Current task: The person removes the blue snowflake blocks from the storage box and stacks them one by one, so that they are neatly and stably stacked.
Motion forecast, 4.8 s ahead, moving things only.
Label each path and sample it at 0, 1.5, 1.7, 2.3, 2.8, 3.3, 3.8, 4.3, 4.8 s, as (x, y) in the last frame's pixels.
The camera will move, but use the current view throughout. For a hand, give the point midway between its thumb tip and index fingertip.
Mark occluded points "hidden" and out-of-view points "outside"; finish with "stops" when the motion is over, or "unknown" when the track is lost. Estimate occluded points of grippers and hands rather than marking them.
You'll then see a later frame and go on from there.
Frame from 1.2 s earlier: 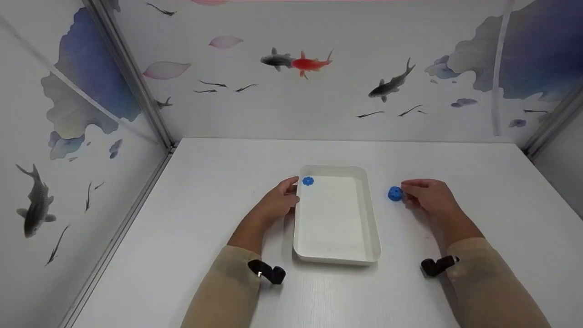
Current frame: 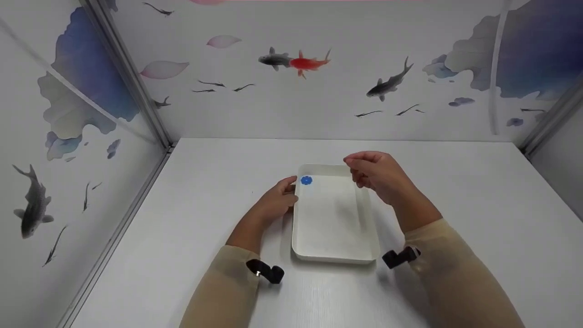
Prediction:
blue snowflake block: (306, 180) (305, 182) (305, 184) (305, 187) (306, 187) (306, 187) (313, 159) (370, 161) (394, 177)
right hand: (348, 164) (312, 179) (311, 182) (309, 186) (309, 186) (310, 187) (320, 159) (376, 157) (400, 175)

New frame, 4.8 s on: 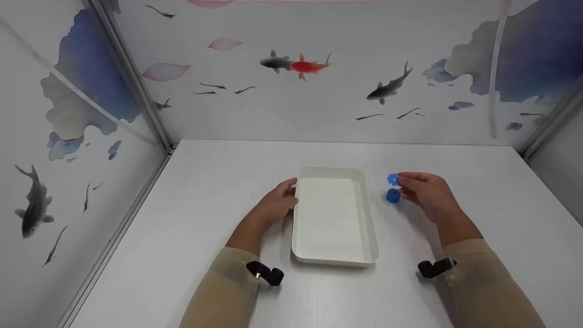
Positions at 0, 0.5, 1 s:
blue snowflake block: (394, 179) (394, 191) (393, 191)
right hand: (400, 178) (401, 189) (401, 189)

